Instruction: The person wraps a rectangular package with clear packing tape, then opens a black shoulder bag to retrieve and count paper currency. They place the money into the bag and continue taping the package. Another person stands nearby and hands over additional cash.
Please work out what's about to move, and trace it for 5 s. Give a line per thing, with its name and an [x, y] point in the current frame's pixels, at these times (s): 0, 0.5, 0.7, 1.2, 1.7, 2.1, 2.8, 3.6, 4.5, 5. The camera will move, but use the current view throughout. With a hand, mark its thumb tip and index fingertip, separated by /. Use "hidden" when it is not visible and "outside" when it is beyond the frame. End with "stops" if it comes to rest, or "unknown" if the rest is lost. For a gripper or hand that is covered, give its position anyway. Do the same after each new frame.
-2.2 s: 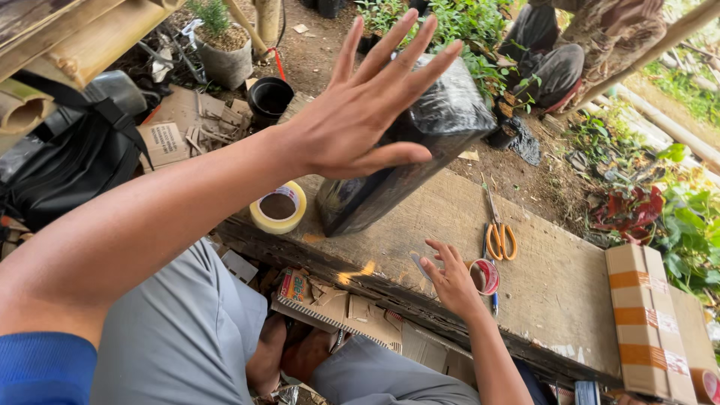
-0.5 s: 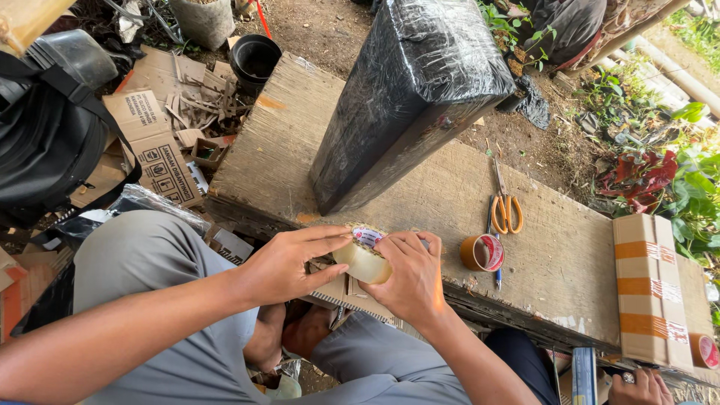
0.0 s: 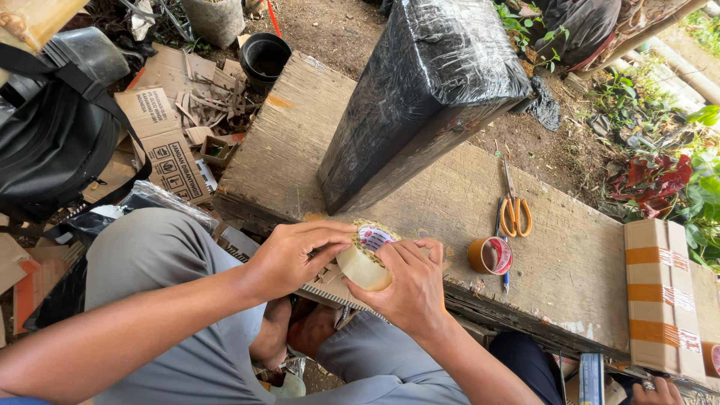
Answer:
roll of clear packing tape: [368, 254] [373, 250] [363, 259] [378, 251] [391, 247] [395, 247] [394, 248] [328, 279] [402, 245] [490, 160]
left hand: [344, 249]/[350, 235] [331, 256]/[331, 252] [337, 261]/[339, 249] [332, 254]/[339, 215] [344, 265]/[338, 197] [353, 273]/[363, 231] [347, 266]/[351, 236] [331, 224]/[330, 227] [376, 123]/[369, 123] outside
right hand: [350, 282]/[374, 259] [357, 274]/[378, 260] [354, 280]/[364, 237] [358, 283]/[380, 254] [358, 278]/[376, 275] [360, 277]/[383, 272] [360, 280]/[387, 269] [353, 332]/[368, 276] [413, 267]/[393, 253] [508, 164]/[459, 159]

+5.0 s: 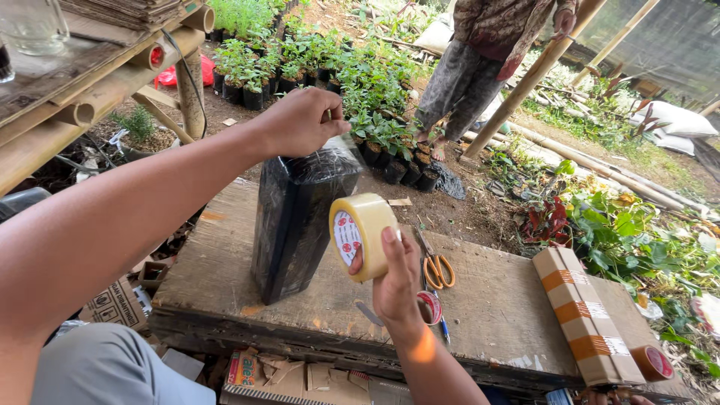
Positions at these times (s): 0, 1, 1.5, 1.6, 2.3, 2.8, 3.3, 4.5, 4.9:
roll of clear packing tape: [362, 235] [387, 228] [385, 223] [381, 224] [355, 235] [350, 233] [351, 235] [340, 239] [317, 239]
tall black wrapped package: [302, 214] [302, 214] [302, 214] [302, 214] [302, 214] [302, 214] [302, 214] [281, 225] [254, 211]
left hand: [350, 127]/[334, 128] [343, 129]/[332, 133] [328, 111]/[314, 124] [329, 113]/[312, 124] [356, 135]/[339, 140] [350, 141]/[334, 142] [349, 139]/[333, 140] [299, 203]/[332, 150] [268, 212]/[343, 205]
right hand: [390, 235]/[361, 237] [380, 234]/[369, 227] [370, 237]/[361, 223] [367, 240]/[358, 222] [381, 228]/[361, 222] [377, 227]/[359, 223] [374, 227]/[356, 224] [361, 235]/[343, 231] [336, 234]/[323, 229]

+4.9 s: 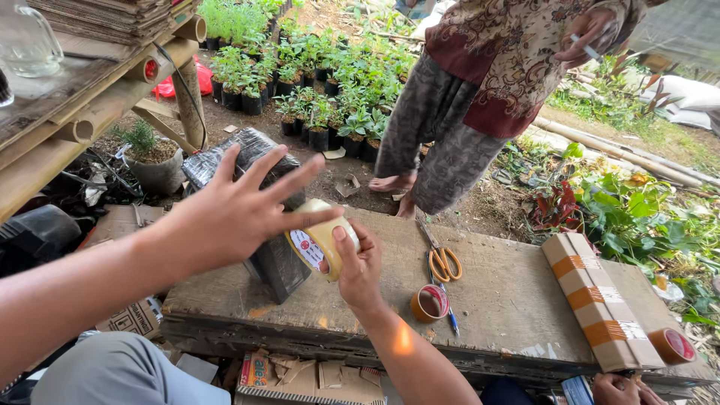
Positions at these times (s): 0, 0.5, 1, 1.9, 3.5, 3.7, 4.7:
roll of clear packing tape: [321, 239] [329, 248] [351, 237] [361, 238] [344, 238] stops
tall black wrapped package: [257, 214] [279, 207] [300, 227] [306, 217] [363, 185] stops
black shoulder bag: [20, 253] [20, 253] [20, 253] hidden outside outside [106, 345]
blue folded banknote: [411, 4] [411, 4] [411, 4] [411, 4] hidden hidden [118, 367]
left hand: [270, 214]/[345, 203] [316, 220]/[381, 206] [337, 207]/[372, 141] [338, 206]/[367, 126] [41, 325]/[9, 316] [32, 328]/outside [241, 369]/[204, 340]
right hand: [340, 232]/[327, 229] [380, 243]/[362, 216] [375, 243]/[340, 239] [348, 274]/[358, 244] unknown

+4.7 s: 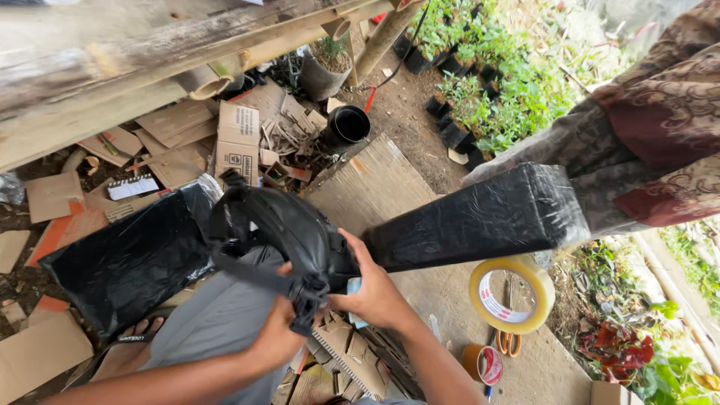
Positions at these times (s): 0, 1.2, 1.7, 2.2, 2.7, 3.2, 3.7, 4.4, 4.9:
black shoulder bag: [287, 239] [318, 240] [325, 236] [332, 246] [325, 244] [308, 238] [327, 221] [319, 229] [316, 225]
blue folded banknote: [356, 295] [383, 273] [377, 310] [341, 312] [353, 343] [418, 304] stops
bunch of banknotes: hidden hidden hidden hidden hidden [321, 230] [320, 226] [318, 220] [316, 255]
left hand: [323, 309]/[300, 261] [298, 252]/[291, 205] [290, 249]/[296, 217] [318, 269]/[335, 228] [295, 248]/[301, 217] [276, 207]/[272, 206] [298, 221]/[299, 207] [297, 262]/[318, 206] [297, 260]/[308, 186]
right hand: [323, 300]/[340, 231] [363, 266]/[378, 260] [370, 279]/[372, 285] [342, 272]/[342, 283] [325, 301]/[342, 311] [400, 297]/[421, 274] [352, 282]/[352, 251] [332, 241]/[327, 224] [329, 269]/[327, 258]

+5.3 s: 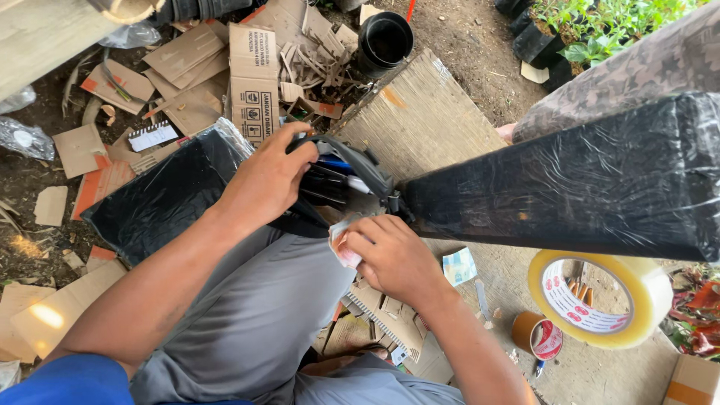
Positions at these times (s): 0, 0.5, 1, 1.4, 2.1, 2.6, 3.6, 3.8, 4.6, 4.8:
black shoulder bag: [335, 186] [339, 210] [330, 191] [339, 188] [305, 201] stops
bunch of banknotes: [343, 244] [377, 263] [377, 254] [384, 259] [403, 241] [414, 249] [376, 218] [359, 218] [389, 228] [370, 244]
left hand: [307, 169]/[316, 152] [314, 226]/[317, 207] [316, 176]/[342, 136] [318, 170]/[336, 143] [380, 246]/[385, 218] [394, 253]/[378, 237] [341, 189]/[356, 148] [359, 206]/[362, 156] [384, 229]/[377, 184] [381, 228]/[382, 201]
right hand: [360, 257]/[353, 246] [375, 263]/[369, 246] [373, 261]/[367, 244] [384, 269]/[374, 248] [400, 244]/[394, 235] [398, 253]/[410, 225] [405, 246]/[408, 236] [426, 252]/[428, 232] [422, 255]/[427, 234] [432, 245]/[437, 232]

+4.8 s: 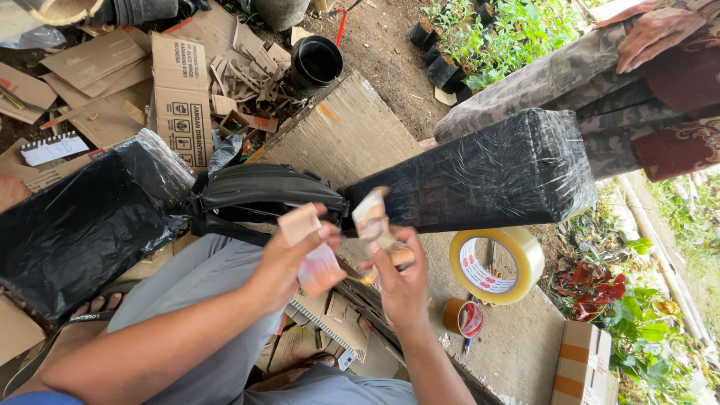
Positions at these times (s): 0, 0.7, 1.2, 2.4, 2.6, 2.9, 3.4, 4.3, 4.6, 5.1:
black shoulder bag: [264, 197] [264, 197] [264, 197] [264, 197] [264, 197] [264, 197] [318, 206] [318, 207] [360, 207] [325, 186]
blue folded banknote: [404, 262] [404, 262] [404, 262] [404, 262] [404, 262] [404, 262] [404, 262] [404, 262] [404, 262] [386, 259]
bunch of banknotes: [315, 250] [273, 219] [321, 245] [333, 261] [335, 267] [303, 236] [197, 173] [252, 230] [324, 232] [296, 213]
left hand: [325, 234]/[324, 209] [279, 204]/[306, 195] [331, 248]/[335, 245] [300, 218]/[328, 225] [317, 242]/[347, 232] [283, 214]/[306, 197] [228, 204]/[193, 124] [261, 226]/[264, 215] [301, 227]/[324, 222] [290, 213]/[294, 195]
right hand: [372, 245]/[375, 234] [328, 288]/[328, 243] [352, 259]/[356, 233] [354, 258]/[347, 250] [339, 250]/[331, 246] [323, 272]/[322, 265] [309, 226]/[297, 201] [298, 220]/[302, 186] [338, 244]/[338, 228] [387, 291]/[386, 254]

